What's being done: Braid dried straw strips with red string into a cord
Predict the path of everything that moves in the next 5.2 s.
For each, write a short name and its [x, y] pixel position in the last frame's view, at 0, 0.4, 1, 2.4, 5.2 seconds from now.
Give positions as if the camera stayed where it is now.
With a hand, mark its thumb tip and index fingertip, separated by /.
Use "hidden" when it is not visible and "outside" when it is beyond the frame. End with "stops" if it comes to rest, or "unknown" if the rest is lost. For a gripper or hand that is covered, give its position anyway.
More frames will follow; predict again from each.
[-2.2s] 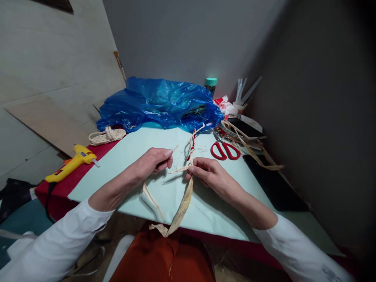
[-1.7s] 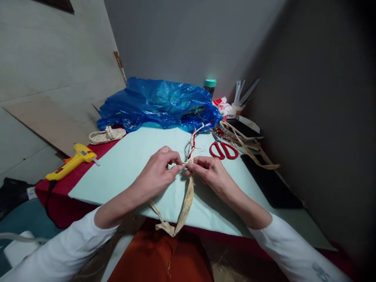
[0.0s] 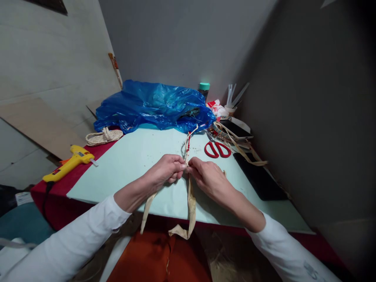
braided straw cord with red string: [187, 160] [188, 161] [185, 163] [183, 159] [178, 170]
left hand: [186, 168]/[184, 168] [186, 173]/[185, 175] [187, 171]/[184, 172] [178, 167]/[177, 172] [181, 170]/[184, 174]
right hand: [190, 168]/[191, 172] [194, 174]/[193, 175] [187, 184]/[183, 178] [181, 164]/[181, 175] [186, 178]/[184, 182]

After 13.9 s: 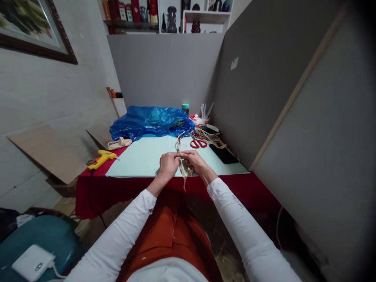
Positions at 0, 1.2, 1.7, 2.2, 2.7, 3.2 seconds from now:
left hand: [180, 157]/[182, 157] [180, 159]/[179, 163] [177, 158]/[178, 160] [176, 160]/[177, 161] [176, 160]/[175, 160] [173, 158]/[174, 159]
right hand: [179, 155]/[180, 157] [183, 159]/[182, 160] [175, 163]/[173, 161] unknown

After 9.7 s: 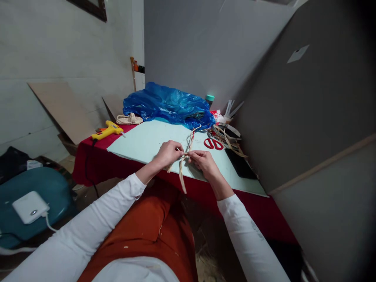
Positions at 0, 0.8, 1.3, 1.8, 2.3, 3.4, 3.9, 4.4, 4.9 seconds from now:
left hand: [184, 154]/[184, 155] [192, 153]/[191, 156] [193, 158]/[190, 161] [190, 159]/[189, 161] [191, 158]/[190, 159] [191, 163]/[190, 167] [193, 160]/[193, 160] [191, 160]/[190, 160] [191, 161]/[191, 161]
right hand: [187, 152]/[188, 160] [190, 155]/[189, 157] [192, 158]/[193, 159] [190, 163]/[187, 163] [193, 155]/[190, 160] [194, 154]/[190, 158] [191, 158]/[189, 164] [193, 162]/[191, 166] [190, 168]/[186, 166]

